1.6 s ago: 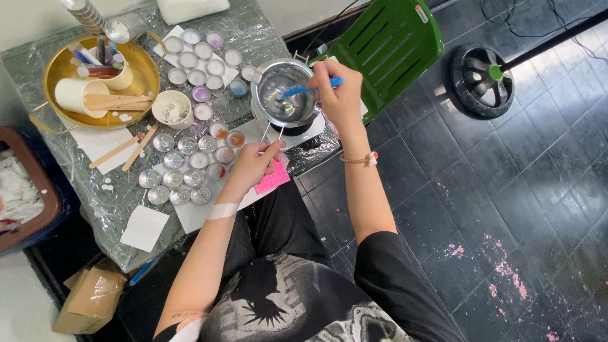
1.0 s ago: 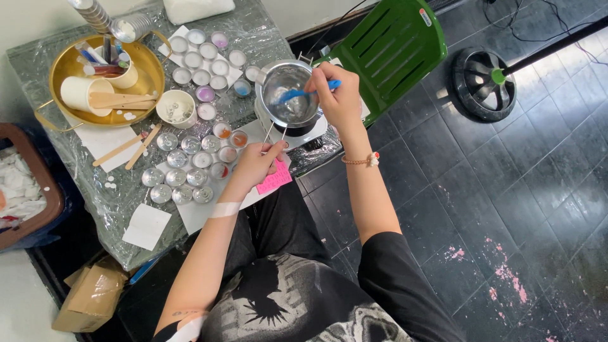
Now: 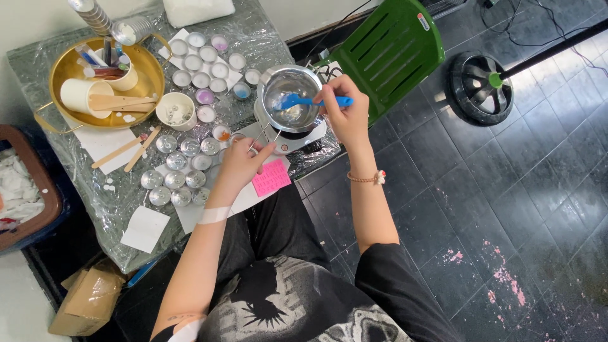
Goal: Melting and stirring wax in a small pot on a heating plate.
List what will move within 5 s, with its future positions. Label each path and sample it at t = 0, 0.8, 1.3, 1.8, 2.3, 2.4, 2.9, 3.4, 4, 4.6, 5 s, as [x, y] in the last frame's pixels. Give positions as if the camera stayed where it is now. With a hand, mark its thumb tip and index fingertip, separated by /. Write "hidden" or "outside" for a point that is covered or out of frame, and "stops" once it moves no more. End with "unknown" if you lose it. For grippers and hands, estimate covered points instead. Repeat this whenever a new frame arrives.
blue silicone spatula: [314, 101] [324, 97] [316, 100] [318, 97] [321, 107] [325, 105] [328, 87] [326, 102] [312, 105] [314, 108] [311, 93]
left hand: [274, 147]/[263, 157] [270, 138]/[247, 147] [285, 154]/[272, 158] [287, 155]/[278, 157] [290, 156]/[281, 159] [290, 156]/[282, 159] [289, 153]/[283, 158] [283, 149]/[277, 156] stops
right hand: [323, 88]/[322, 99] [343, 105]/[337, 105] [337, 105]/[330, 110] [333, 102]/[329, 106] [336, 104]/[333, 111] [337, 108]/[333, 112] [336, 83]/[331, 86] [325, 89]/[326, 95] [337, 74]/[325, 86] [347, 85]/[334, 91] [336, 81]/[326, 81]

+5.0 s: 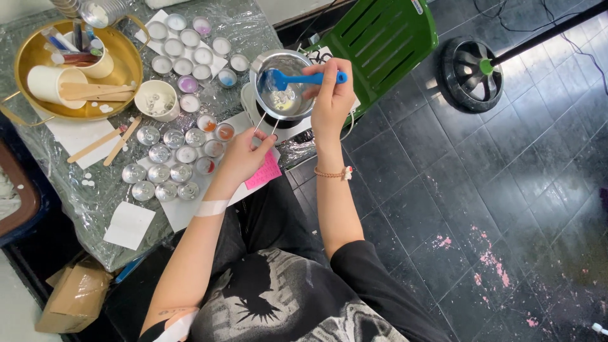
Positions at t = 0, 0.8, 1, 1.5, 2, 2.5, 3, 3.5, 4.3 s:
blue silicone spatula: [306, 79] [316, 82] [321, 86] [318, 85] [327, 95] [315, 87] [318, 91] [322, 96] [319, 98]
right hand: [333, 65]/[322, 66] [340, 68]/[332, 71] [344, 71]/[336, 78] [336, 68]/[335, 73] [352, 72]/[345, 79] [337, 70]/[331, 77] [346, 70]/[337, 79] [350, 69]/[339, 80] [340, 66]/[331, 79]

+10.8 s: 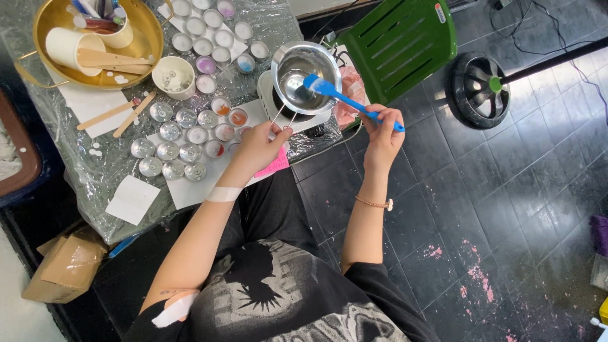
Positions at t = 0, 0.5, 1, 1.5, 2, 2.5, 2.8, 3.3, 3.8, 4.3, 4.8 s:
blue silicone spatula: [352, 104] [369, 99] [365, 93] [352, 104] [358, 100] [342, 112] [345, 102] [363, 92] [338, 103] [357, 94] [352, 63]
right hand: [394, 114]/[380, 118] [420, 93]/[405, 101] [412, 102]/[399, 104] [382, 104]/[373, 107] [389, 99]/[381, 103] [383, 110]/[373, 115] [385, 116]/[375, 112] [399, 75]/[388, 81] [381, 104]/[368, 105] [392, 76]/[383, 82] [374, 49]/[371, 49]

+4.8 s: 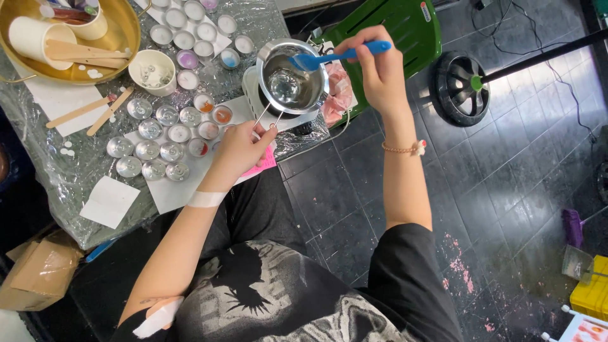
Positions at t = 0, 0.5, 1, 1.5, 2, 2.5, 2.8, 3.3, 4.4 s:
blue silicone spatula: [338, 56] [320, 59] [333, 70] [325, 89] [306, 86] [328, 89] [324, 103] [303, 116] [316, 106]
left hand: [276, 131]/[263, 142] [271, 120]/[249, 125] [272, 121]/[248, 126] [271, 121]/[247, 128] [270, 123]/[247, 130] [269, 122]/[245, 131] stops
right hand: [360, 42]/[357, 42] [321, 55]/[321, 57] [341, 50]/[339, 62] [341, 60]/[337, 73] [330, 66]/[323, 71] [339, 81]/[339, 73] [338, 96]/[339, 94] [321, 128]/[323, 130] [338, 115]/[334, 119]

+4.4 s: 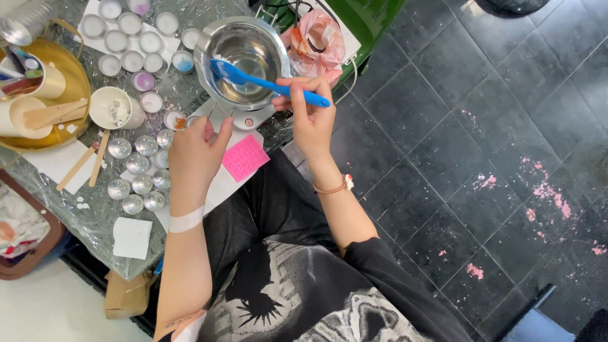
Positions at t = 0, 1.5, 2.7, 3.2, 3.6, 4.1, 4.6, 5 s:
blue silicone spatula: [270, 85] [273, 64] [263, 50] [273, 31] [286, 11] [319, 15] [338, 11] [344, 14]
left hand: [232, 123]/[212, 140] [234, 120]/[216, 140] [247, 117]/[229, 131] stops
right hand: [299, 87]/[298, 92] [299, 62]/[298, 63] [271, 55]/[271, 43] [271, 16]/[279, 13] outside outside outside outside

